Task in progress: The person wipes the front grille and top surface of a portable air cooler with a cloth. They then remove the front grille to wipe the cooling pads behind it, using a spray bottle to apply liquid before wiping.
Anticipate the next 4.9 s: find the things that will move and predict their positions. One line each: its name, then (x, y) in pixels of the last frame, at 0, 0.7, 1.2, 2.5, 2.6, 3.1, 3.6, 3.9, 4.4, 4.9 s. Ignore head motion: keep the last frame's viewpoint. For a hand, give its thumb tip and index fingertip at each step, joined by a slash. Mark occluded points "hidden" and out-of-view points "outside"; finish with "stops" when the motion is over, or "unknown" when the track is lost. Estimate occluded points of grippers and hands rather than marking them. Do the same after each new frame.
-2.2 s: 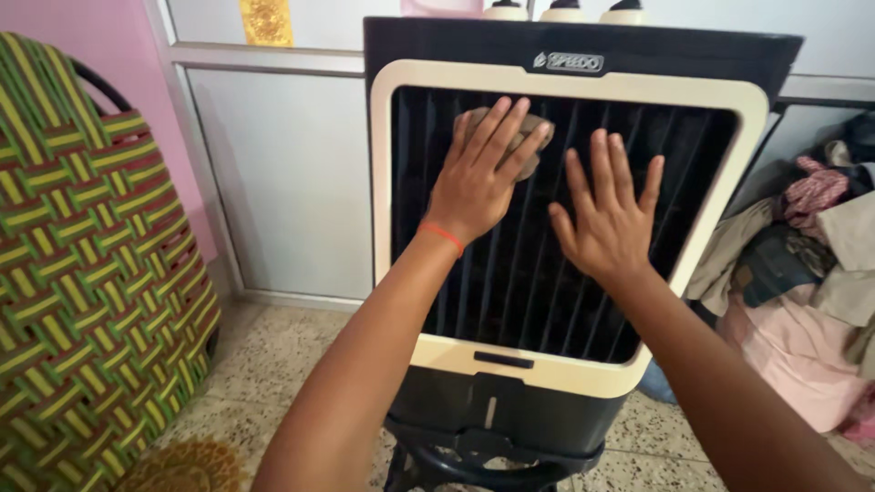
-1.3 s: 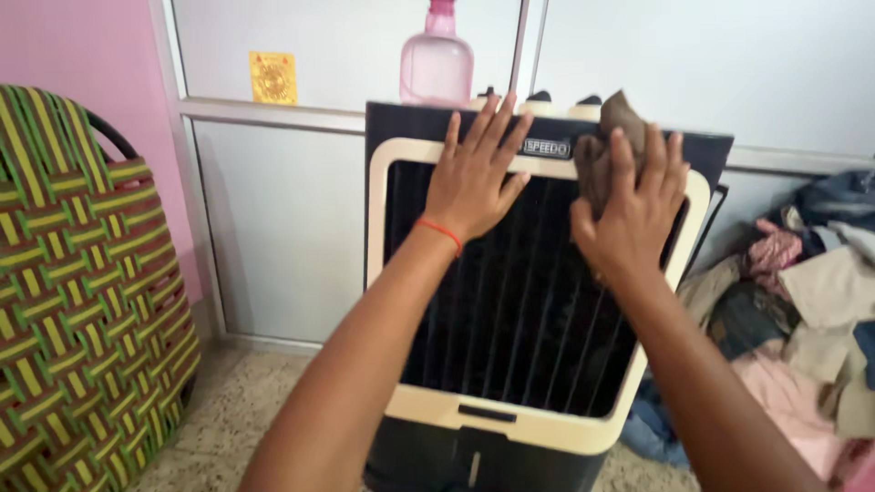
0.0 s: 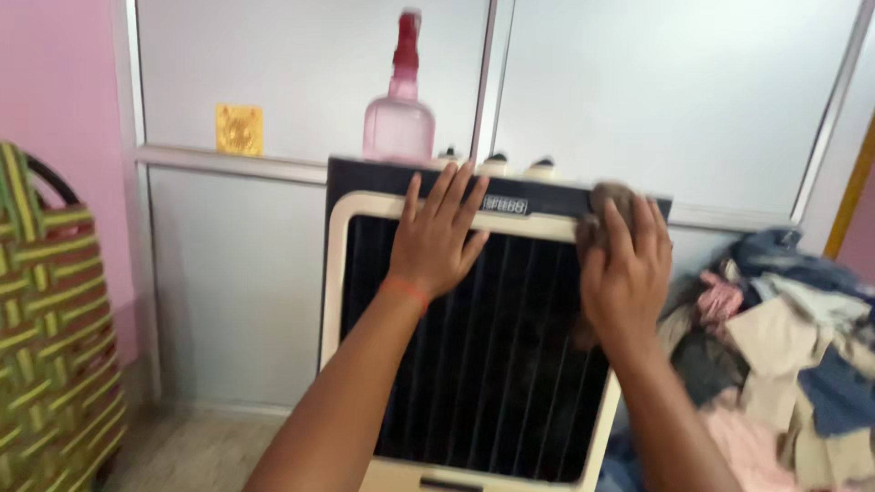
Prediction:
brown cleaning cloth: (602, 230) (587, 226) (487, 204) (482, 195) (462, 198) (577, 202) (544, 205) (566, 200) (580, 213) (492, 201)
left hand: (487, 232)/(484, 176) (484, 236)/(485, 179) (476, 235)/(476, 180) (447, 231)/(444, 174) (444, 232)/(443, 175) (446, 228)/(446, 172) (450, 229)/(451, 173) (450, 230)/(450, 175) (466, 224)/(460, 172) (452, 218)/(448, 172)
right hand: (603, 241)/(611, 202) (590, 248)/(589, 211) (500, 239)/(491, 204) (487, 237)/(481, 194) (470, 238)/(458, 195) (581, 222)/(583, 185) (563, 229)/(550, 194) (565, 233)/(569, 192) (591, 232)/(586, 200) (510, 229)/(494, 197)

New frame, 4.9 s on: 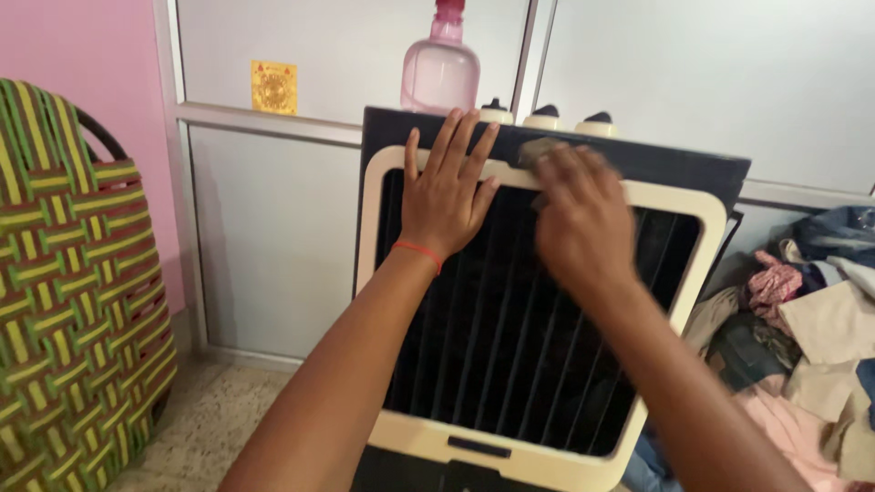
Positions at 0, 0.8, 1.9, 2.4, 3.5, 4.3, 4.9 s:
brown cleaning cloth: (543, 157) (561, 160) (669, 198) (620, 171) (512, 184) (490, 193) (471, 181)
left hand: (495, 176)/(494, 125) (498, 180)/(496, 123) (490, 183)/(490, 124) (474, 173)/(460, 113) (468, 164)/(449, 108) (520, 167)/(465, 87) (511, 170)/(554, 124)
right hand: (561, 190)/(546, 153) (578, 199)/(558, 157) (648, 228)/(671, 187) (600, 158)/(580, 109) (478, 187)/(456, 151) (563, 125)/(503, 103) (563, 150)/(600, 95)

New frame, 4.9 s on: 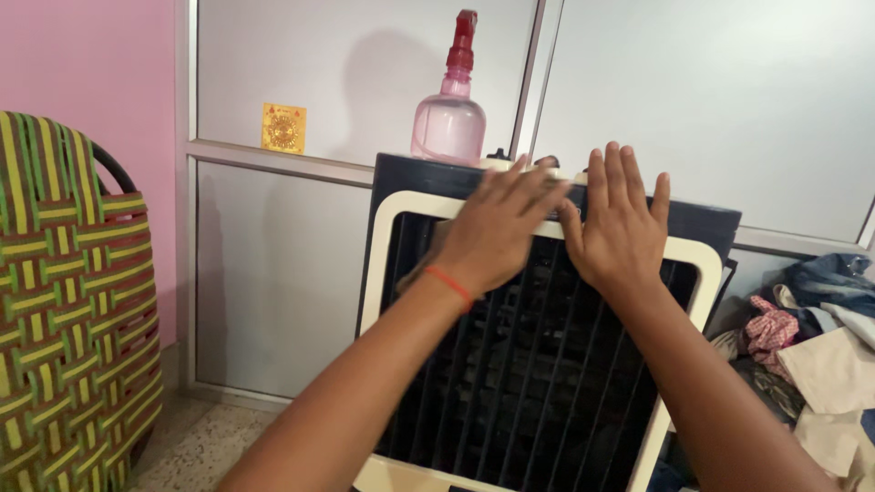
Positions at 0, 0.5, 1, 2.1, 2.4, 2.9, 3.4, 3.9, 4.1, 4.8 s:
brown cleaning cloth: (479, 225) (407, 198) (458, 201) (424, 201) (473, 227) (451, 221) (568, 269) (579, 286) (622, 289) (642, 309)
left hand: (517, 218)/(557, 177) (434, 196)/(446, 148) (464, 207)/(499, 170) (440, 199)/(461, 153) (505, 213)/(537, 178) (468, 197)/(471, 149) (556, 213)/(549, 159) (522, 223)/(521, 169) (524, 221)/(522, 167) unknown
right hand: (565, 201)/(599, 153) (566, 204)/(605, 160) (562, 209)/(602, 165) (562, 211)/(605, 163) (563, 213)/(604, 164) (556, 213)/(602, 164) (582, 212)/(594, 171) (592, 237)/(588, 186) (661, 246)/(672, 197) (678, 261)/(687, 204)

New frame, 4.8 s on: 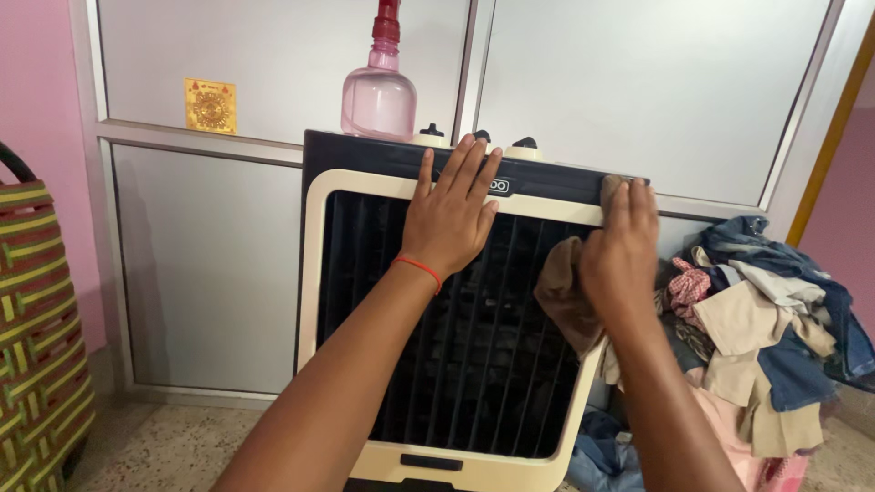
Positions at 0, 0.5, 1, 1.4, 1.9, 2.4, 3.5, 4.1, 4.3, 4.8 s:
brown cleaning cloth: (574, 277) (556, 278) (547, 259) (536, 256) (578, 274) (561, 280) (554, 259) (574, 277) (551, 290) (521, 257)
right hand: (604, 230)/(611, 175) (588, 233)/(573, 177) (555, 216)/(527, 178) (539, 214)/(517, 175) (607, 221)/(599, 181) (584, 221)/(570, 180) (568, 193)/(561, 154) (602, 216)/(601, 183) (568, 225)/(549, 191) (536, 203)/(522, 168)

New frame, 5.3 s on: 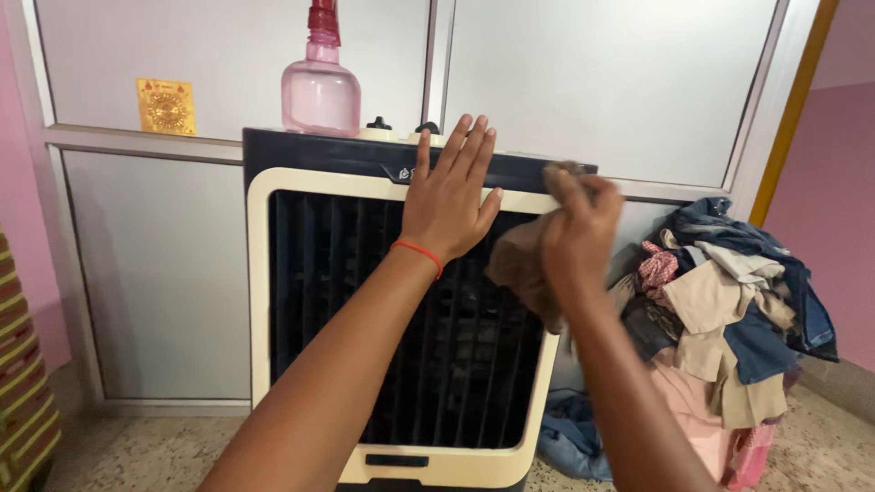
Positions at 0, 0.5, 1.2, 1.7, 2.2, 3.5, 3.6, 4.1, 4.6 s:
brown cleaning cloth: (533, 253) (544, 262) (547, 274) (560, 246) (548, 289) (531, 333) (533, 314) (532, 316) (554, 256)
left hand: (496, 191)/(490, 130) (488, 198)/(491, 134) (491, 198)/(492, 134) (533, 197)/(523, 145) (535, 197)/(524, 141) (514, 268)/(512, 214) (514, 267)/(515, 215) (514, 270)/(515, 218) (514, 264)/(515, 209)
right hand: (567, 209)/(557, 176) (585, 209)/(565, 182) (585, 224)/(585, 192) (601, 188)/(594, 153) (582, 239)/(583, 202) (551, 299)/(546, 268) (558, 275)/(554, 243) (518, 326)/(552, 252) (562, 231)/(577, 191)

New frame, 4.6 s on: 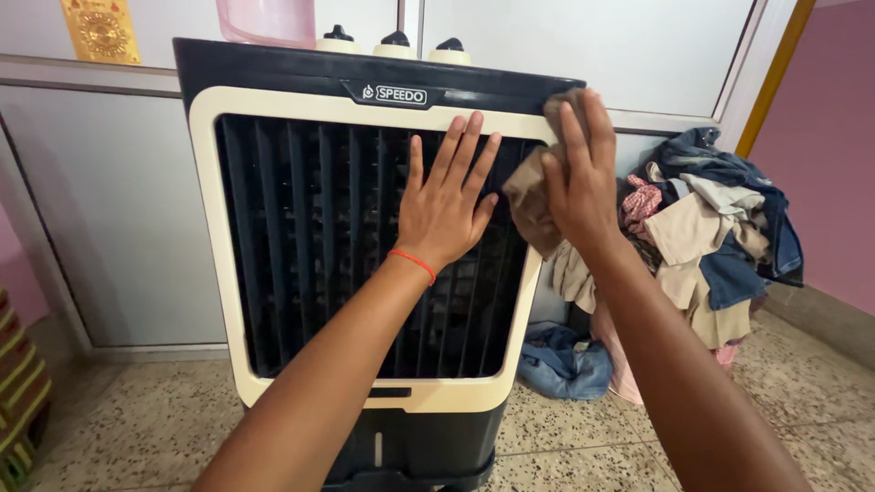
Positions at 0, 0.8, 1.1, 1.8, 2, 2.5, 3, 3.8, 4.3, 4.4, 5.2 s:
brown cleaning cloth: (539, 184) (535, 183) (516, 230) (517, 215) (503, 264) (532, 191) (528, 215) (537, 185) (524, 227) (527, 230) (529, 211)
left hand: (496, 195)/(497, 131) (477, 190)/(475, 121) (475, 199)/(467, 133) (491, 219)/(493, 148) (493, 211)/(493, 148) (498, 208)/(496, 142) (496, 207)/(497, 144) (494, 204)/(499, 140) (493, 203)/(497, 139) (493, 204)/(497, 138) (492, 208)/(494, 144)
right hand: (548, 157)/(566, 110) (551, 146)/(566, 102) (524, 209)/(535, 168) (515, 205)/(547, 142) (500, 280)/(523, 209) (541, 167)/(552, 123) (533, 203)/(539, 164) (545, 165)/(552, 124) (508, 251)/(536, 192) (517, 236)/(533, 190) (528, 204)/(530, 159)

